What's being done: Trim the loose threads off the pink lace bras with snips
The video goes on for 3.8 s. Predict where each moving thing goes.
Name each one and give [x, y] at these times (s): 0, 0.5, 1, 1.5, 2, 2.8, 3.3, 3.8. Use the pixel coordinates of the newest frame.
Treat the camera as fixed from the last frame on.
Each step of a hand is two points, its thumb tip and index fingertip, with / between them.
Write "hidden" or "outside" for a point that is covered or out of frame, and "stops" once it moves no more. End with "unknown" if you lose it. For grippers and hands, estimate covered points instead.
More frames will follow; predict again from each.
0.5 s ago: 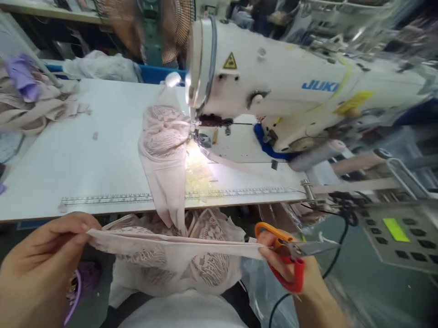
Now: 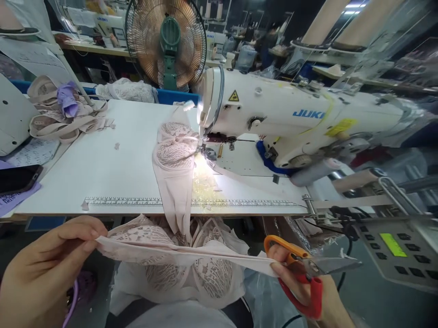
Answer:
red and orange handled scissors: [305, 268] [288, 271] [193, 254] [203, 264] [229, 281] [293, 310] outside [280, 282]
pink lace bra: [168, 250] [178, 284] [161, 275] [157, 282] [172, 288] [196, 306] outside [224, 274]
right hand: [270, 260]/[274, 265] [268, 263]/[270, 265] [198, 258]/[196, 257] [194, 262]/[199, 264] [215, 284]/[222, 285] [257, 305]/[265, 309] [258, 323]/outside [270, 278]/[283, 289]

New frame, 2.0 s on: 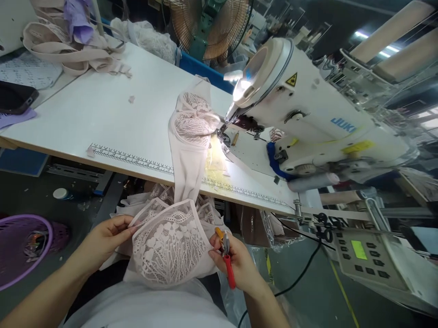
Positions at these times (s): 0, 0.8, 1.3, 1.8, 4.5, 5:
red and orange handled scissors: [225, 251] [278, 281] [302, 310] [263, 261] [204, 203] [161, 223]
pink lace bra: [171, 248] [195, 266] [175, 304] [219, 246] hidden hidden
left hand: [140, 226]/[141, 226] [151, 253]/[147, 266] [104, 257]/[63, 286] [211, 229]/[205, 222] unknown
right hand: [212, 252]/[218, 253] [248, 274]/[252, 278] [263, 284]/[275, 296] [255, 256]/[265, 266] [201, 211]/[209, 206] [170, 253]/[171, 243]

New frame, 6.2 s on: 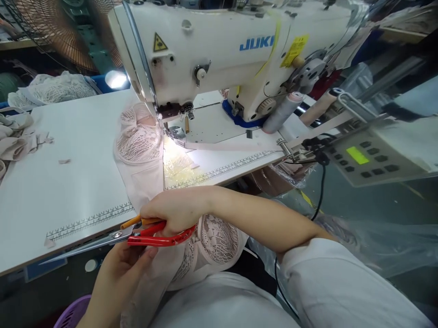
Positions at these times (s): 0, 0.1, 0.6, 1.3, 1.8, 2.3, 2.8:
red and orange handled scissors: [136, 234] [132, 234] [128, 226] [183, 227] [184, 257] [194, 247] [261, 213]
pink lace bra: [178, 264] [178, 263] [174, 256] [155, 271] [156, 280] [172, 285] [189, 266]
left hand: [157, 241]/[152, 235] [155, 240]/[149, 232] [148, 238]/[148, 232] [145, 240]/[145, 251] [158, 244]/[154, 258] [173, 267]/[177, 271] [154, 266]/[161, 269]
right hand: [159, 238]/[162, 227] [157, 238]/[159, 228] [154, 231]/[155, 223] [178, 264]/[186, 234] [187, 292]/[199, 263] [181, 280]/[202, 255] [239, 223]/[241, 230]

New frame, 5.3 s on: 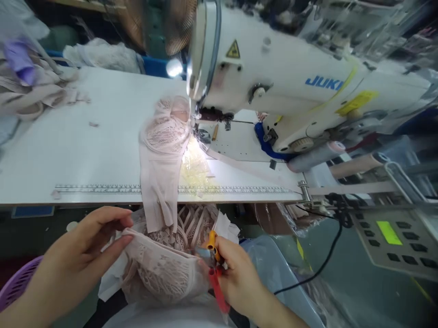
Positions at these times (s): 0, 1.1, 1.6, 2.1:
red and orange handled scissors: [214, 261] [234, 225] [223, 244] [223, 247]
pink lace bra: [164, 269] [199, 266] [191, 264] [186, 261]
left hand: [128, 233]/[126, 215] [202, 231]/[203, 234] [207, 228]/[194, 238] [205, 224]/[192, 231]
right hand: [205, 266]/[212, 268] [206, 229]/[215, 224] [225, 278]/[229, 254] [209, 279]/[231, 257]

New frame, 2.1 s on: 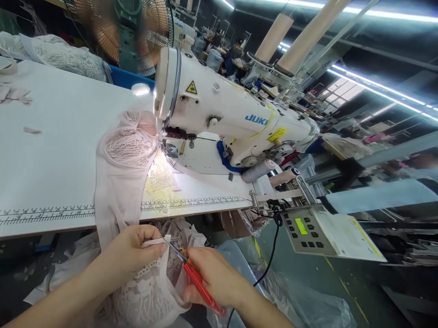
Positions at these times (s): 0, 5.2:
red and orange handled scissors: [188, 265] [137, 242]
pink lace bra: [127, 157] [103, 300]
right hand: [172, 304]/[196, 274] [143, 255]/[153, 245]

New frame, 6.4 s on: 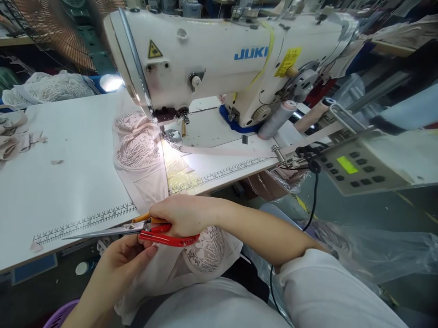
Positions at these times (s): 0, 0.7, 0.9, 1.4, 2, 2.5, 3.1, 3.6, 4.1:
red and orange handled scissors: [145, 230] [182, 223] [196, 260] [185, 261] [205, 280] [251, 224] [175, 263] [190, 246] [198, 245]
pink lace bra: [174, 262] [166, 271] [159, 276] [157, 280] [191, 303] [177, 273] [162, 294] [155, 284] [151, 285]
left hand: [157, 244]/[156, 245] [150, 242]/[150, 247] [146, 245]/[146, 252] [152, 248]/[148, 261] [178, 293]/[187, 287] [138, 269]/[147, 272] [150, 272]/[161, 280] [111, 277]/[110, 268] [114, 263]/[112, 254]
right hand: [160, 239]/[167, 227] [170, 255]/[179, 231] [199, 292]/[208, 261] [184, 294]/[199, 268] [191, 294]/[208, 280] [233, 225]/[242, 232] [177, 276]/[184, 263] [184, 258]/[194, 246] [188, 251]/[199, 246]

